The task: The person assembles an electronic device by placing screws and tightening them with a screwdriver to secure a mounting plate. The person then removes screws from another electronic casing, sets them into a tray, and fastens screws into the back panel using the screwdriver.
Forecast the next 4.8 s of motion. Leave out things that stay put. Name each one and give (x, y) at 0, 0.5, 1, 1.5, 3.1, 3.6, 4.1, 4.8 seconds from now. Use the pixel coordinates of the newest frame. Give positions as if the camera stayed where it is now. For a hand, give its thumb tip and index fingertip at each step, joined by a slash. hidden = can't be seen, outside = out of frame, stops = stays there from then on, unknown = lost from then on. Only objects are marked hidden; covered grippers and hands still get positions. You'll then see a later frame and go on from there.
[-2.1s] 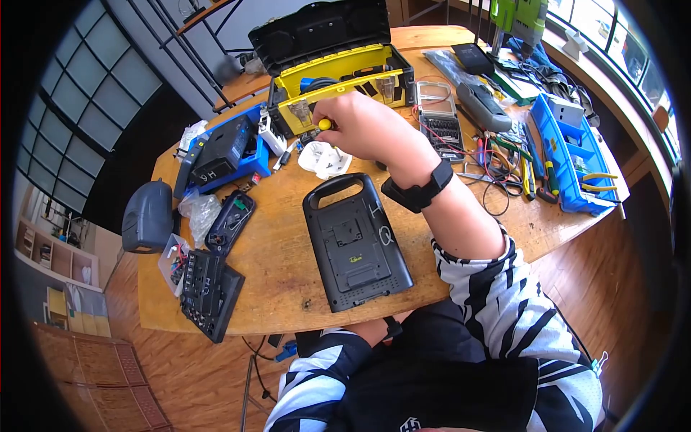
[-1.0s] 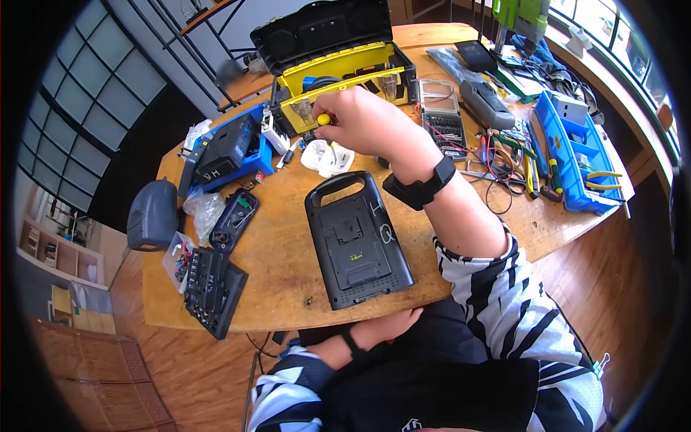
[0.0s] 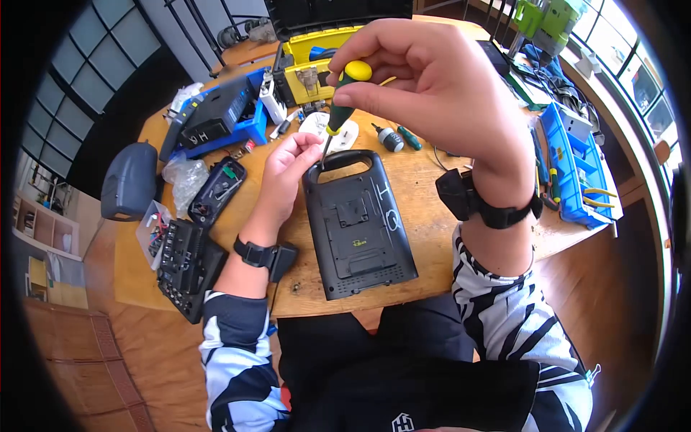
green and yellow screwdriver: (342, 108) (351, 142) (335, 217) (331, 225) (318, 230) (314, 230) (318, 226) (326, 208)
left hand: (313, 145)/(319, 140) (318, 159)/(327, 149) (327, 165)/(330, 158) (331, 169)/(333, 162) stops
right hand: (351, 93)/(343, 71) (356, 156)/(339, 107) (370, 227)/(327, 183) (369, 232)/(327, 192) (342, 242)/(303, 205) (340, 242)/(302, 207) (331, 241)/(311, 203) (281, 199)/(340, 179)

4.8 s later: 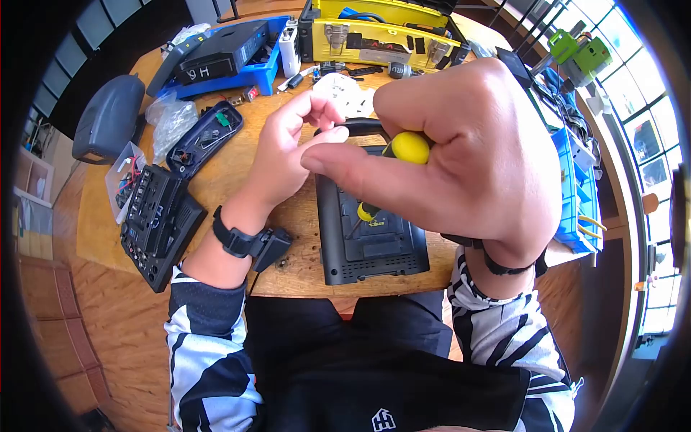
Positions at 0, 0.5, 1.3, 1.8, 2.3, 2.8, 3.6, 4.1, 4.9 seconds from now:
green and yellow screwdriver: (387, 181) (383, 161) (379, 190) (380, 194) (370, 184) (395, 191) (389, 211) (390, 212) (377, 204)
left hand: (345, 131)/(340, 121) (359, 236)/(352, 215) (350, 230)/(351, 218) (350, 230)/(357, 225) (347, 226)/(352, 218) (358, 238)/(370, 235) (353, 237)/(368, 238) stops
right hand: (325, 157)/(409, 150) (340, 155)/(434, 151) (375, 204)/(374, 158) (399, 216)/(401, 215) (359, 227)/(390, 164) (397, 206)/(380, 166) (414, 245)/(379, 185) (409, 235)/(389, 184) (382, 240)/(366, 183)

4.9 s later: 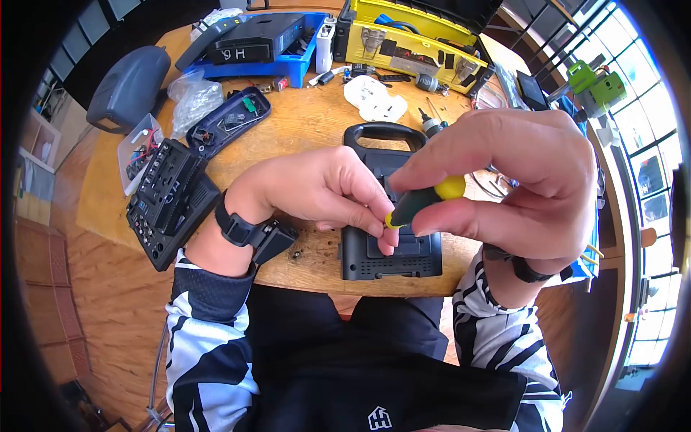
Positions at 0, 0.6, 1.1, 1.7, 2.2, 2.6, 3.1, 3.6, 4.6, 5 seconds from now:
green and yellow screwdriver: (417, 202) (416, 211) (420, 209) (420, 216) (421, 201) (427, 209) (433, 215) (427, 206) (414, 233) (415, 232)
black battery charger with handle: (390, 202) (390, 202) (390, 202) (390, 202) (390, 202) (390, 202) (418, 242) (415, 239) (401, 227) (403, 224)
left hand: (379, 232)/(395, 236) (377, 232)/(390, 240) (378, 230)/(389, 240) (379, 228)/(388, 240) (393, 226)/(406, 233) (393, 208)/(414, 186) (415, 232)/(445, 172) (425, 221)/(447, 169) (384, 205)/(391, 169) (372, 200)/(379, 163)
right hand: (428, 233)/(423, 178) (452, 216)/(427, 193) (436, 247)/(416, 184) (435, 254)/(416, 204) (415, 249)/(427, 181) (422, 253)/(428, 188) (431, 260)/(429, 194) (421, 256)/(429, 182) (410, 275)/(400, 224) (409, 276)/(398, 218)

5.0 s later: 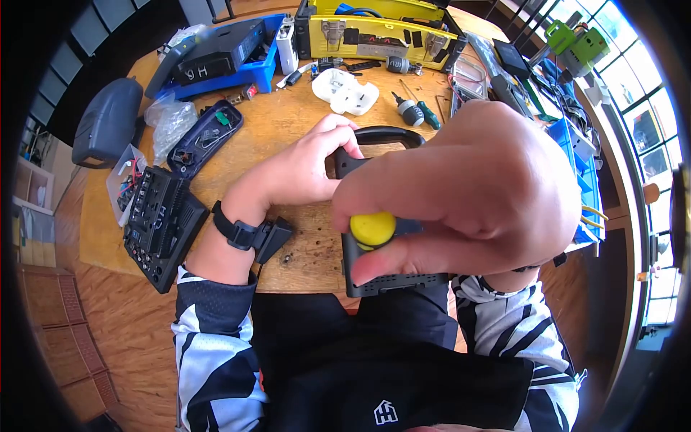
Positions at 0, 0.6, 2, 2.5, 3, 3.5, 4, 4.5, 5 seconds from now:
green and yellow screwdriver: (371, 230) (400, 46) (376, 63) (376, 63) (379, 60) (377, 60) (376, 61) (385, 43) (396, 52)
black battery charger with handle: (389, 214) (402, 210) stops
left hand: (352, 194)/(355, 155) (369, 197)/(357, 159) stops
right hand: (375, 276)/(347, 219) (399, 34)/(404, 26) (368, 63)/(380, 56) (367, 63)/(380, 56) (371, 60)/(377, 47) unknown

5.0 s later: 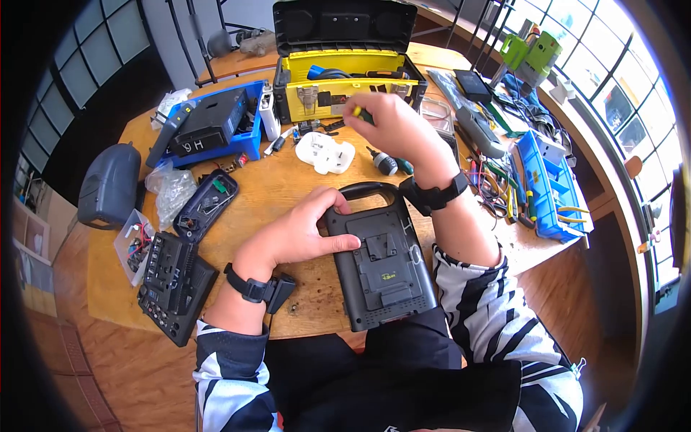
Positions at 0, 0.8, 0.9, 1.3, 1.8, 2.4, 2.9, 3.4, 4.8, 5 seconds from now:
green and yellow screwdriver: (363, 114) (337, 148) (338, 149) (369, 136) (412, 237) (412, 252) (415, 249) (434, 194) (412, 226) (408, 223)
black battery charger with handle: (380, 256) (379, 258) (379, 258) (368, 252) (354, 245) (357, 245) (358, 245) (353, 243) (347, 240) (348, 240)
left hand: (357, 246)/(342, 212) (359, 247)/(342, 211) (358, 247)/(342, 211) (343, 237)/(329, 206) (332, 229)/(324, 198) (333, 227)/(326, 196) (333, 228)/(327, 195) (328, 226)/(322, 195) (321, 219)/(315, 191) (321, 219)/(316, 191)
right hand: (351, 118)/(352, 109) (340, 156)/(336, 148) (340, 155)/(335, 147) (347, 143)/(347, 136) (391, 248)/(387, 242) (397, 267)/(394, 264) (400, 268)/(393, 260) (431, 200)/(411, 178) (421, 236)/(409, 206) (410, 241)/(397, 217)

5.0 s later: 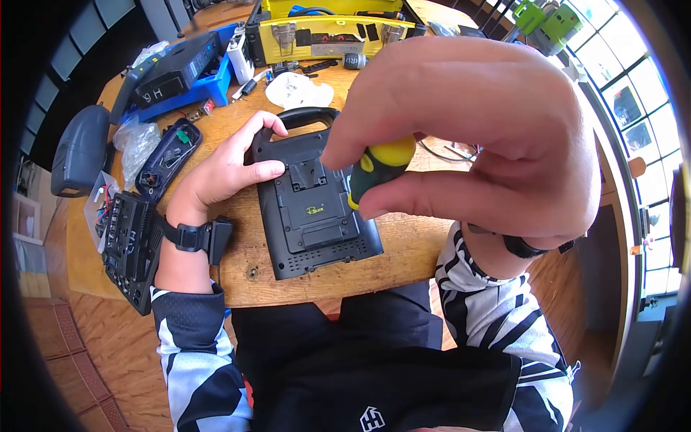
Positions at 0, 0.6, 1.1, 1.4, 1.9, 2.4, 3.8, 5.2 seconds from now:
green and yellow screwdriver: (376, 168) (370, 172) (376, 163) (389, 154) (403, 201) (388, 208) (372, 180) (361, 181)
black battery charger with handle: (315, 194) (314, 194) (315, 194) (315, 193) (315, 194) (313, 193) (314, 196) (318, 257)
left hand: (282, 168)/(281, 136) (282, 168)/(281, 135) (283, 169)/(280, 136) (283, 169)/(281, 135) (284, 168)/(282, 136) (285, 166)/(282, 136) (296, 170)/(292, 126) (348, 219)/(342, 189)
right hand: (380, 197)/(354, 156) (381, 187)/(355, 155) (353, 192)/(343, 154) (340, 172)/(387, 143) (395, 195)/(325, 169) (351, 237)/(358, 224) (387, 196)/(330, 175) (353, 214)/(381, 145)

